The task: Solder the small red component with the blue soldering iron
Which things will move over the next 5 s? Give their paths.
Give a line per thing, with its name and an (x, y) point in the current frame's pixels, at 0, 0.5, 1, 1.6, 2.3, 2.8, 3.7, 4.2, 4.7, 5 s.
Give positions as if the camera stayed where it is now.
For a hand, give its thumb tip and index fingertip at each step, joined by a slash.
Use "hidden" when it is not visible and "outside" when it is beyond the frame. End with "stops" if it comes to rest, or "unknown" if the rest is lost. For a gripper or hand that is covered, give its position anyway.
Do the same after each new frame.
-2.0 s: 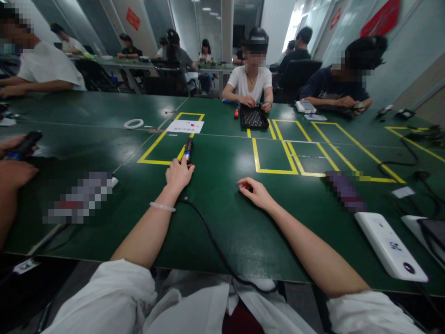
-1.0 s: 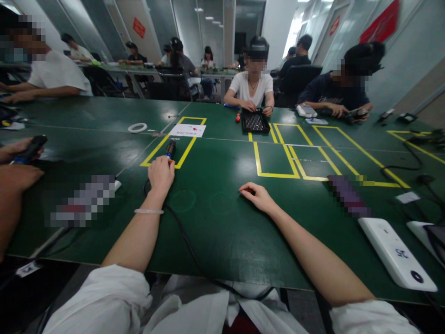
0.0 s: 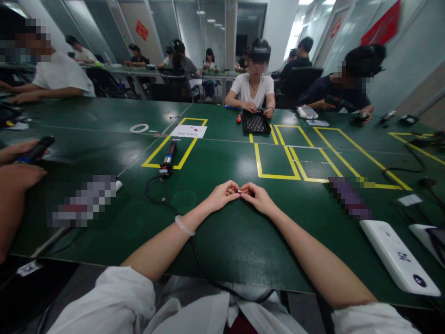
blue and black corded soldering iron: (168, 159) (168, 159) (168, 159) (168, 159) (170, 156) (188, 162) (240, 179) (241, 179) (242, 178) (239, 175)
left hand: (240, 196)/(239, 191) (241, 195)/(239, 191) (240, 196)/(240, 191) (239, 194)/(239, 190) (174, 168)/(167, 163) (192, 175)/(186, 167) (236, 197)/(237, 179) (237, 198)/(238, 179) (239, 195)/(238, 179) (235, 192)/(234, 176)

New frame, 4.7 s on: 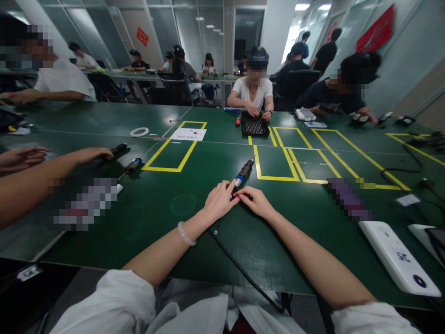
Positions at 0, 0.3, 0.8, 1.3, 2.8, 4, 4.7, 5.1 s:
blue and black corded soldering iron: (241, 180) (238, 177) (189, 161) (172, 160) stops
left hand: (239, 198)/(237, 181) (234, 194)/(234, 178) (191, 172)/(185, 164) (172, 172)/(167, 163) (237, 200)/(236, 193) (237, 199)/(236, 194) (182, 168)/(174, 158) (175, 175)/(168, 169)

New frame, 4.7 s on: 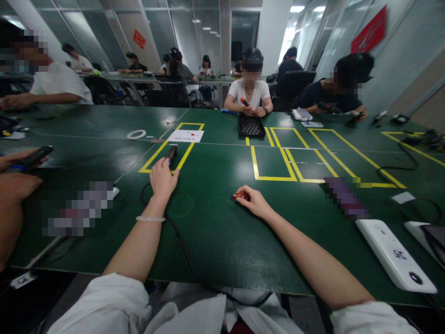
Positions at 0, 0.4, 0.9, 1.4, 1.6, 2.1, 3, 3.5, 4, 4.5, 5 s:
blue and black corded soldering iron: (170, 161) (169, 163) (189, 167) (233, 182) (234, 182) (234, 182) (189, 165) (169, 163) stops
left hand: (179, 170)/(171, 160) (173, 178)/(165, 171) (194, 184)/(186, 175) (230, 202)/(230, 184) (231, 202)/(232, 185) (234, 202)/(232, 184) (190, 178)/(186, 168) (169, 175)/(163, 167) (168, 173)/(165, 172) (227, 197)/(229, 196) (232, 203)/(233, 196)

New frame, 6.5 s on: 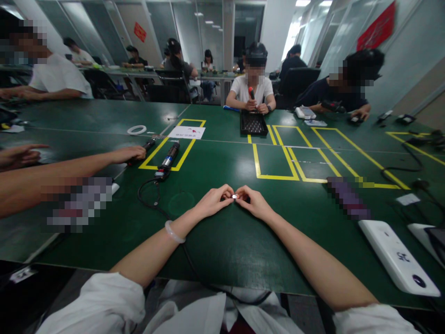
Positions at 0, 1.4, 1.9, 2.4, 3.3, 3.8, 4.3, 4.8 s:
blue and black corded soldering iron: (168, 161) (170, 160) (199, 167) (236, 181) (237, 181) (236, 177) (194, 162) (166, 159)
left hand: (234, 201)/(235, 196) (177, 174)/(168, 166) (205, 184)/(199, 172) (233, 202)/(235, 183) (237, 202)/(236, 183) (234, 196)/(233, 179) (196, 177)/(192, 164) (168, 174)/(165, 165)

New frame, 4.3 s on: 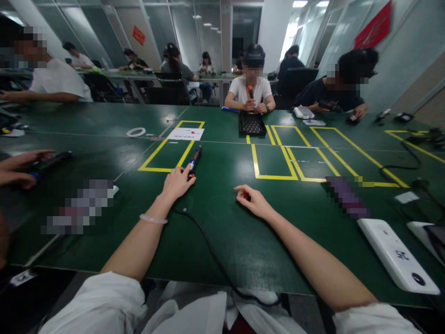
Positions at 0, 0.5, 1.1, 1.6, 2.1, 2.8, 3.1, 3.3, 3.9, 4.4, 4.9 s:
blue and black corded soldering iron: (193, 163) (165, 161) (166, 160) (164, 163) (164, 163) (164, 163) (164, 163) (164, 163) (164, 163) (165, 162) (179, 164)
left hand: (195, 178)/(191, 166) (167, 176)/(164, 166) (167, 169)/(162, 169) (228, 198)/(232, 192) (233, 203)/(232, 195) (233, 203)/(234, 196) (232, 200)/(233, 197) (232, 201)/(233, 196) (221, 188)/(221, 184) (171, 177)/(161, 172) (186, 181)/(178, 174)
right hand: (239, 199)/(234, 192) (239, 200)/(234, 192) (238, 200)/(234, 192) (236, 204)/(232, 194) (235, 203)/(234, 201) (237, 200)/(235, 198) stops

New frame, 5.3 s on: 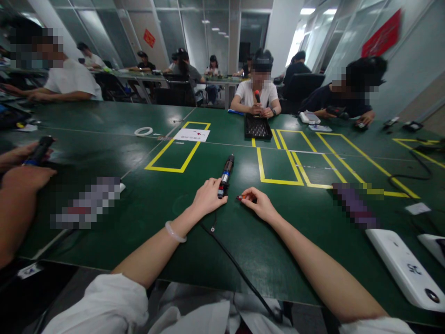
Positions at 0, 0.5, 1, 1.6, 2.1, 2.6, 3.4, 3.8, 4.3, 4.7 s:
blue and black corded soldering iron: (225, 177) (240, 184) (240, 184) (217, 172) (173, 162) stops
left hand: (227, 197)/(223, 182) (238, 205)/(238, 186) (242, 202)/(238, 186) (215, 188)/(215, 172) (171, 177)/(168, 165) (169, 173)/(165, 173) (235, 202)/(239, 192) (237, 209)/(240, 197) (237, 203)/(237, 199) (238, 205)/(239, 202)

